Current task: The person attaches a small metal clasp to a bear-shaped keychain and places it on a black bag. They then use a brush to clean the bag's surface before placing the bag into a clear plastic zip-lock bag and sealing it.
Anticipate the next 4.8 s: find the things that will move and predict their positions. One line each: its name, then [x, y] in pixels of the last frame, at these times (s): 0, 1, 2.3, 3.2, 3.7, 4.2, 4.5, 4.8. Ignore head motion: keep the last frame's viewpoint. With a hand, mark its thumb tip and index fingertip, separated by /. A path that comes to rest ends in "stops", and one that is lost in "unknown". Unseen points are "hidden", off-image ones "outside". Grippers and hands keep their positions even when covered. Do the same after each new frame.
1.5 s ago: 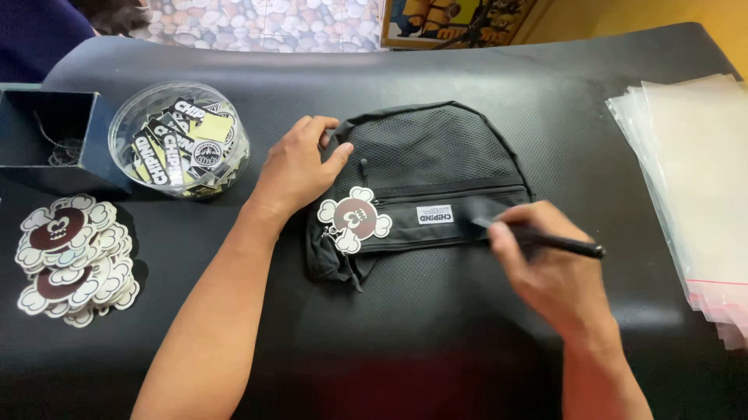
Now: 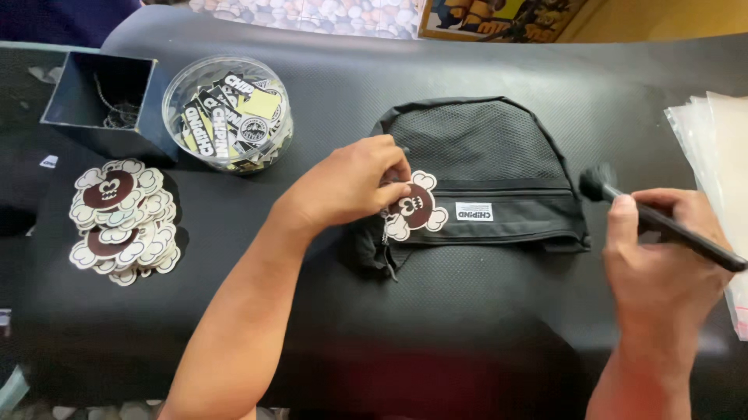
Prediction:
black zippered bag with mesh pocket: [473, 184] [450, 182] [465, 179] [458, 100] [452, 154] [468, 184] [466, 188] [462, 188]
black makeup brush: [657, 220] [500, 103] [605, 193] [689, 146] [615, 178] [612, 202] [686, 175] [509, 191]
brown and white skull-shaped keychain tag: [413, 207] [432, 233] hidden hidden hidden hidden hidden hidden
left hand: [409, 192]/[402, 185] [373, 156]/[353, 153] [459, 258]/[439, 219] [446, 183]/[420, 184] [435, 158]/[460, 165] [453, 180]/[434, 190] [382, 169]/[346, 154] [369, 160]/[353, 168]
right hand: [629, 199]/[641, 205] [481, 100]/[491, 97] [565, 203]/[588, 224] [600, 132]/[632, 187] [563, 187]/[591, 192] [567, 201]/[577, 208] [703, 145]/[675, 174] [494, 195]/[492, 170]

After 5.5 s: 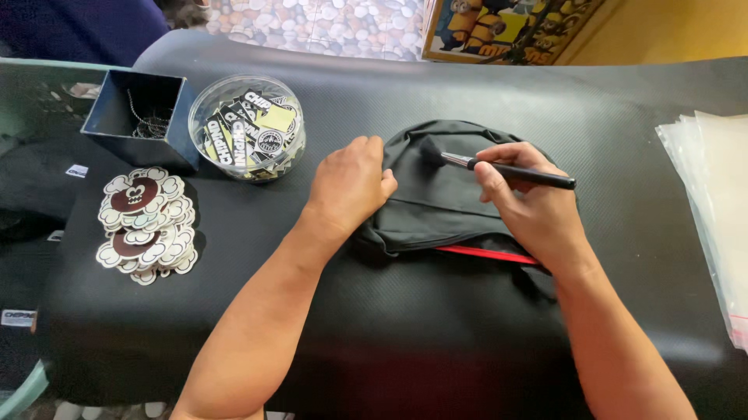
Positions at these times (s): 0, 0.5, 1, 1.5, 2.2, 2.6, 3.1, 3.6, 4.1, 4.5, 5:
black makeup brush: [500, 169] [475, 169] [489, 150] [583, 161] [577, 167] [528, 170] [600, 169] [631, 178] [577, 187] [475, 195] [451, 174]
left hand: [387, 177]/[372, 164] [378, 164]/[377, 173] [379, 165]/[375, 174] [399, 164]/[391, 147] [464, 122]/[456, 124] [463, 121]/[462, 123] [463, 123]/[459, 125] [461, 137]/[453, 128] [388, 187]/[362, 160] [376, 178]/[365, 171] [375, 174]/[366, 173]
right hand: [481, 170]/[482, 159] [457, 167]/[452, 154] [479, 149]/[481, 136] [572, 150]/[578, 161] [553, 158]/[558, 162] [516, 174]/[517, 161] [591, 159]/[591, 169] [629, 166]/[622, 188] [564, 171]/[565, 185] [466, 194]/[462, 183] [438, 177]/[431, 164]

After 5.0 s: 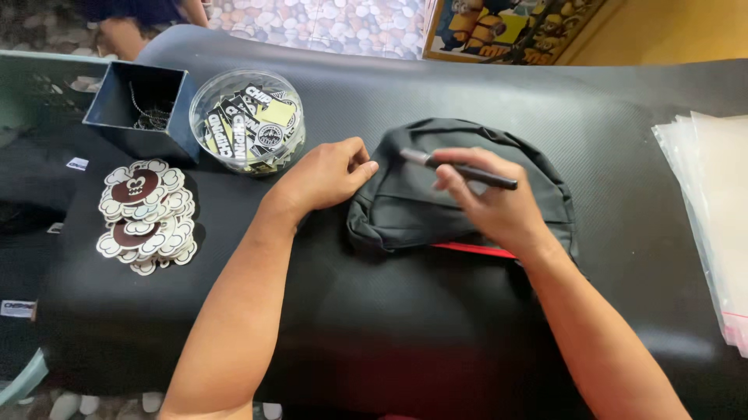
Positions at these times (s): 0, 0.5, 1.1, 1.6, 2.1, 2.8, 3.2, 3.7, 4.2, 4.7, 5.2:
black zippered bag with mesh pocket: [456, 196] [462, 193] [459, 190] [457, 192] [458, 191] [467, 196] [467, 190] [463, 193] [477, 194] [490, 192] [571, 121]
black makeup brush: [450, 168] [563, 204] [473, 225] [495, 144] [490, 179] [621, 181] [435, 234] [562, 198] [465, 229] [475, 227] [720, 95]
left hand: [375, 169]/[366, 167] [376, 170]/[362, 172] [376, 169]/[366, 169] [375, 165]/[367, 169] [376, 165]/[366, 169] [378, 163]/[366, 173] [373, 161]/[364, 171] [376, 168]/[365, 169] [386, 164]/[378, 166] [390, 152]/[386, 161] [404, 158]/[398, 175]
right hand: [437, 171]/[430, 158] [541, 202]/[543, 220] [464, 227]/[453, 228] [479, 148]/[479, 139] [483, 173]/[475, 176] [618, 160]/[621, 180] [429, 240]/[419, 231] [503, 194]/[517, 185] [418, 260]/[415, 202] [434, 240]/[422, 204] [617, 94]/[662, 92]

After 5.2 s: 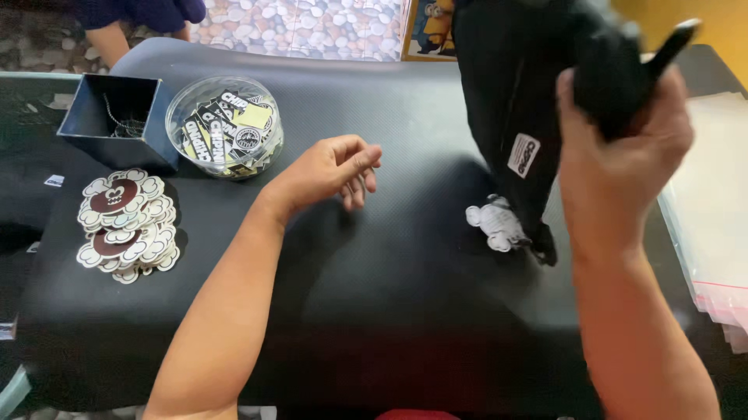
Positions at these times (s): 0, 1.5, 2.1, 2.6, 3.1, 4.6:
black zippered bag with mesh pocket: [532, 105] [518, 201] [486, 228] [480, 231] stops
black makeup brush: [654, 68] [634, 260] [596, 293] [536, 322] [464, 255] [277, 221]
brown and white skull-shaped keychain tag: [500, 222] [372, 264] [391, 209] [450, 155] stops
left hand: [379, 151]/[375, 169] [373, 246]/[368, 242] [404, 195]/[406, 198] [443, 173]/[448, 161] [430, 325]/[431, 268] [309, 248]/[297, 213]
right hand: [567, 74]/[605, 69] [660, 222]/[636, 217] [572, 302]/[567, 285] [516, 351]/[523, 323] [426, 309]/[401, 284] [722, 260]/[737, 234]

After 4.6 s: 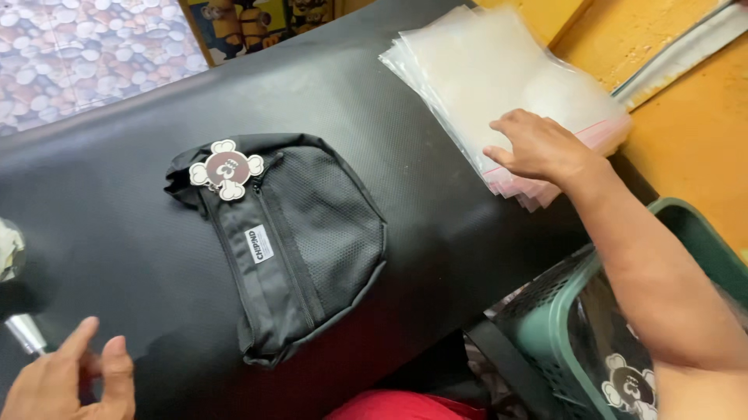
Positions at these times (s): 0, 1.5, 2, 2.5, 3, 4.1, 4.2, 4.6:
black zippered bag with mesh pocket: [292, 243] [292, 243] [292, 243] [313, 239] [397, 265] [405, 264] stops
brown and white skull-shaped keychain tag: [227, 169] [227, 169] [227, 169] [227, 176] [336, 198] [370, 202] [378, 202] [385, 212]
clear plastic zip-lock bag: [508, 93] [540, 90] [434, 111] [238, 119] [203, 161] [187, 168] [185, 170] [195, 174]
left hand: [118, 342]/[86, 313] [480, 145]/[465, 174] [401, 112]/[406, 117] [183, 119]/[192, 121] [168, 204]/[180, 205] [243, 228]/[249, 232] [238, 229]/[249, 230] [262, 229]/[252, 235]
right hand: [487, 151]/[492, 124] [528, 135]/[523, 139] [450, 207]/[457, 186] [366, 214]/[376, 172] [459, 234]/[466, 194] [380, 215]/[399, 180] [388, 217]/[407, 174] [401, 226]/[413, 177]

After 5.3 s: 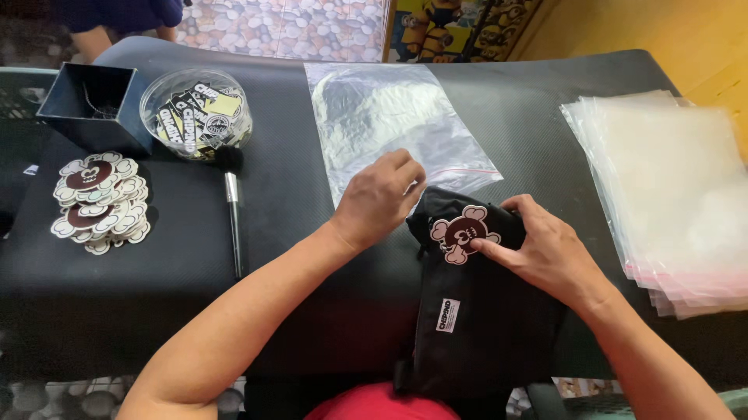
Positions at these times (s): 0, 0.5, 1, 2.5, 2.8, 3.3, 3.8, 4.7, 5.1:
black zippered bag with mesh pocket: [485, 297] [480, 300] [475, 301] [417, 246] [409, 201] [402, 192] stops
brown and white skull-shaped keychain tag: [465, 234] [454, 227] [454, 231] [383, 163] [368, 134] [363, 124] stops
clear plastic zip-lock bag: [392, 132] [393, 141] [389, 145] [393, 147] [395, 145] [393, 143] [392, 142] [400, 153] [402, 156]
left hand: [423, 183]/[415, 183] [445, 205]/[433, 209] [435, 210]/[427, 224] [432, 211]/[421, 221] [426, 215]/[417, 221] [424, 216]/[416, 223] [405, 271]/[397, 229] [377, 247]/[364, 213] [330, 226]/[323, 236]
right hand: [476, 246]/[502, 212] [462, 235]/[507, 206] [550, 294]/[578, 312] [486, 290]/[481, 271] [479, 244]/[484, 230] [456, 254]/[488, 209] [467, 237]/[488, 197] [458, 257]/[493, 209] [396, 271]/[391, 249]

